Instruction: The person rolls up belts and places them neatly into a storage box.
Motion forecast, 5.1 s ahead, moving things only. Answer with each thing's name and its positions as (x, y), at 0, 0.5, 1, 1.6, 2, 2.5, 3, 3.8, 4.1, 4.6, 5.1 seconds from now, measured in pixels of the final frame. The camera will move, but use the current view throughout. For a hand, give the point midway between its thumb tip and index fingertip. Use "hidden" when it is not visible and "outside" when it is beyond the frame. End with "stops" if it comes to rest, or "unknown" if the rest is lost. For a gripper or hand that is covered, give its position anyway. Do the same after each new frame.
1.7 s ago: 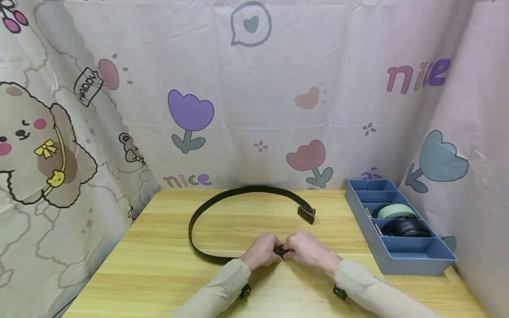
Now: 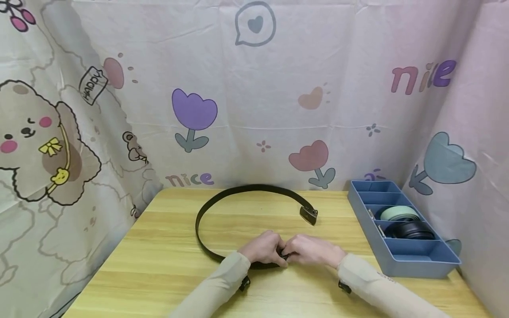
left hand: (281, 266) (279, 268) (278, 267) (279, 268) (280, 261) (277, 253) (278, 251) (279, 248) (279, 251) stops
right hand: (282, 265) (283, 264) (282, 267) (281, 267) (281, 260) (277, 253) stops

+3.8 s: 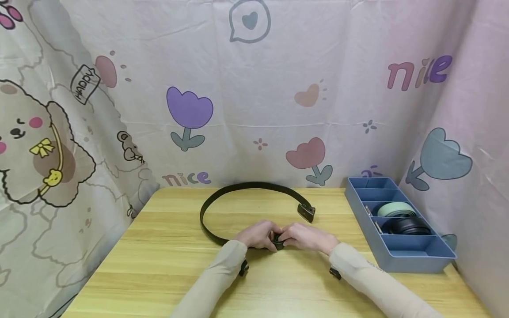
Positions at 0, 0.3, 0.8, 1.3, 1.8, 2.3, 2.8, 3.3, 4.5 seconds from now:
dark brown belt with metal buckle: (212, 200) (213, 199) (214, 199) (214, 198) (216, 198) (218, 198) (220, 198) (221, 199) (225, 198)

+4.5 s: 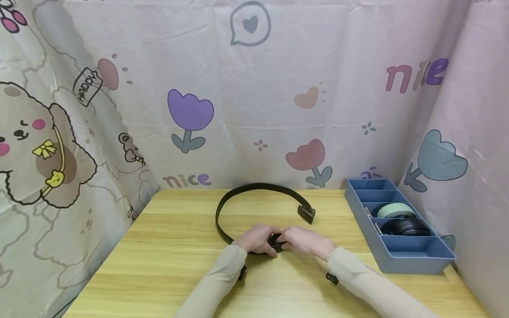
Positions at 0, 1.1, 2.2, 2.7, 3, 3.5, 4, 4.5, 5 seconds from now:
dark brown belt with metal buckle: (225, 199) (228, 199) (231, 199) (233, 199) (232, 199) (234, 198) (235, 198) (237, 198) (240, 198)

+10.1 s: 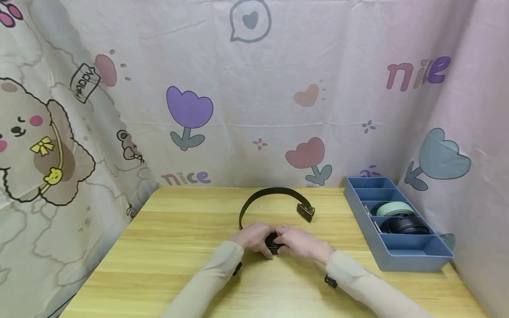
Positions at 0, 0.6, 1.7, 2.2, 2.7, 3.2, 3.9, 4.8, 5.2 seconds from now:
dark brown belt with metal buckle: (249, 201) (250, 201) (252, 201) (254, 202) (255, 204) (255, 205) (256, 206) stops

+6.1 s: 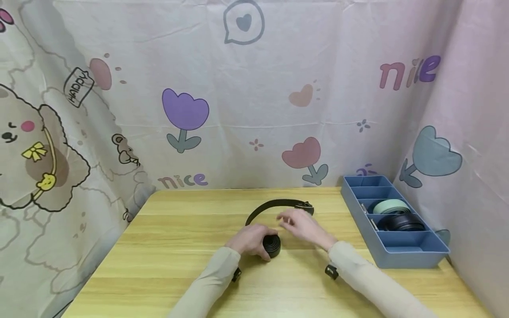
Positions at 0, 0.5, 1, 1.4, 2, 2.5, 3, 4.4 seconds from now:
right hand: (274, 225) (294, 216) (307, 214) (282, 232) (266, 251) stops

